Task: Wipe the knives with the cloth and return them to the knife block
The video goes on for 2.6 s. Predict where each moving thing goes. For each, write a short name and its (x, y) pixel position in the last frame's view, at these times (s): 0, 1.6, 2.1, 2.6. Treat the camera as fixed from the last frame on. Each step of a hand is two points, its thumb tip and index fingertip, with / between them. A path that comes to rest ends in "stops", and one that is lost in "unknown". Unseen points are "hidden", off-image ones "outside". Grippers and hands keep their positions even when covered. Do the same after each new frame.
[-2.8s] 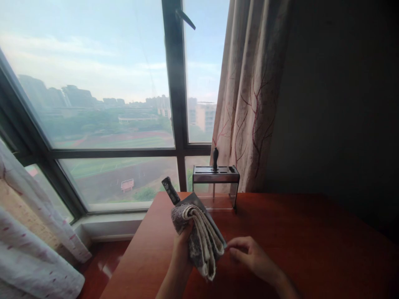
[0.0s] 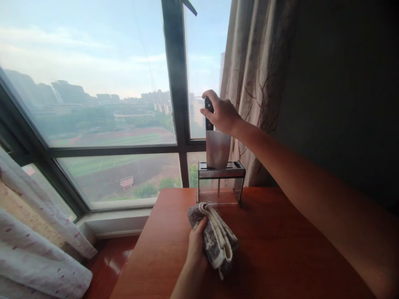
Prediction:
cleaver with black handle: (216, 140) (208, 177) stops
honing steel with black handle: (219, 182) (219, 182) (219, 182) (219, 169)
right hand: (203, 110)/(201, 100) (201, 155)/(200, 148) (202, 158)/(202, 142) (214, 145)/(211, 143)

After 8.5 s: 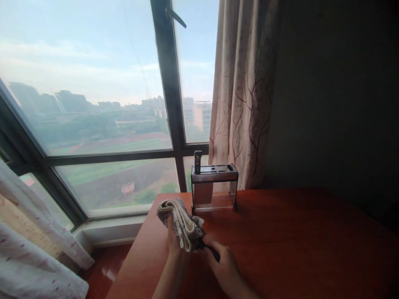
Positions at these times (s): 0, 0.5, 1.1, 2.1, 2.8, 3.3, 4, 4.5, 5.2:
folded grey patterned cloth: hidden hidden (175, 218) (203, 233) (186, 224) (203, 233) (186, 226) (206, 237) (180, 224)
honing steel with black handle: (193, 237) (192, 238) (199, 229) (202, 217) (202, 228) (202, 220) (209, 223) (206, 214) (210, 225)
right hand: (204, 248)/(203, 256) (202, 255)/(198, 253) (217, 242)/(213, 236) (222, 234)/(218, 226) (221, 243)/(215, 233) (221, 237)/(217, 231) (226, 231)/(222, 227) (227, 230)/(222, 226) (227, 235)/(222, 229)

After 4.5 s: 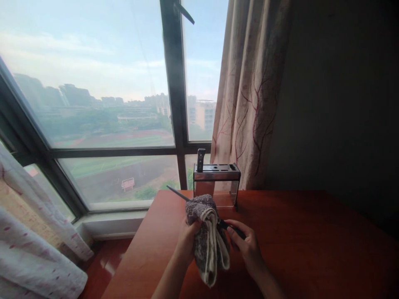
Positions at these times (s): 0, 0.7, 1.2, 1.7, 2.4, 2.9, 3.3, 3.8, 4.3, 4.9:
folded grey patterned cloth: (206, 235) (181, 221) (182, 224) (186, 234) (184, 230) (190, 228) (198, 233) (201, 235) (203, 237) (205, 237)
honing steel with black handle: (208, 212) (211, 223) (216, 222) (226, 223) (223, 220) (214, 219) (208, 217) (209, 225) (203, 220) (201, 217)
left hand: (202, 220)/(204, 214) (170, 206)/(177, 205) (175, 205)/(173, 203) (183, 215)/(183, 212) (179, 210)/(179, 209) (181, 210)/(187, 212) (193, 213)/(194, 211) unknown
right hand: (228, 228)/(223, 224) (227, 234)/(222, 228) (234, 230)/(229, 225) (252, 217)/(247, 229) (247, 217)/(241, 221) (235, 222)/(231, 229) (227, 232)/(224, 227) (226, 239)/(222, 233) (222, 235)/(218, 233) (224, 237)/(218, 225)

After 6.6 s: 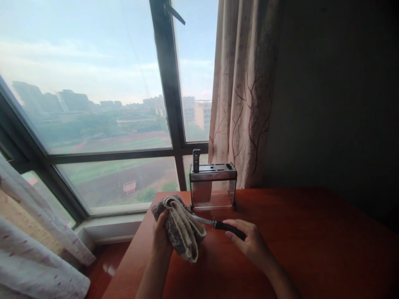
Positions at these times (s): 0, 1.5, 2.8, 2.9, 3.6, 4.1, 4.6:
folded grey patterned cloth: (181, 227) (189, 230) (184, 226) (185, 227) (185, 227) (185, 227) (205, 234)
honing steel with black handle: (208, 222) (214, 219) (219, 211) (220, 210) (221, 218) (213, 215) (201, 215)
left hand: (171, 209)/(175, 208) (180, 210)/(183, 210) (175, 210)/(174, 208) (176, 210)/(175, 210) unknown
right hand: (228, 234)/(223, 224) (241, 218)/(236, 223) (249, 213)/(248, 205) (250, 214)/(249, 205) (250, 210)/(248, 220) (239, 218)/(238, 213) (226, 228)/(224, 224)

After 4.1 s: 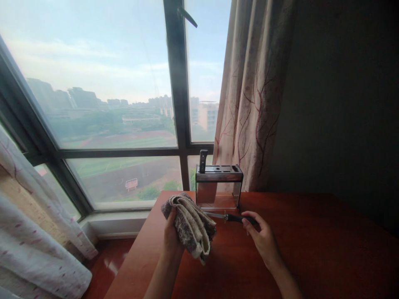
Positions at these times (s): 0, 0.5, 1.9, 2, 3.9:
folded grey patterned cloth: (190, 226) (210, 235) (209, 236) (206, 234) hidden
honing steel with black handle: (218, 216) (206, 215) (205, 215) (205, 215) (227, 216)
left hand: (179, 206)/(185, 206) (201, 214)/(204, 212) (200, 215)/(200, 211) (198, 214)/(198, 210) unknown
right hand: (245, 220)/(243, 216) (231, 230)/(229, 226) (232, 232)/(231, 224) (235, 230)/(233, 223) (261, 213)/(255, 214)

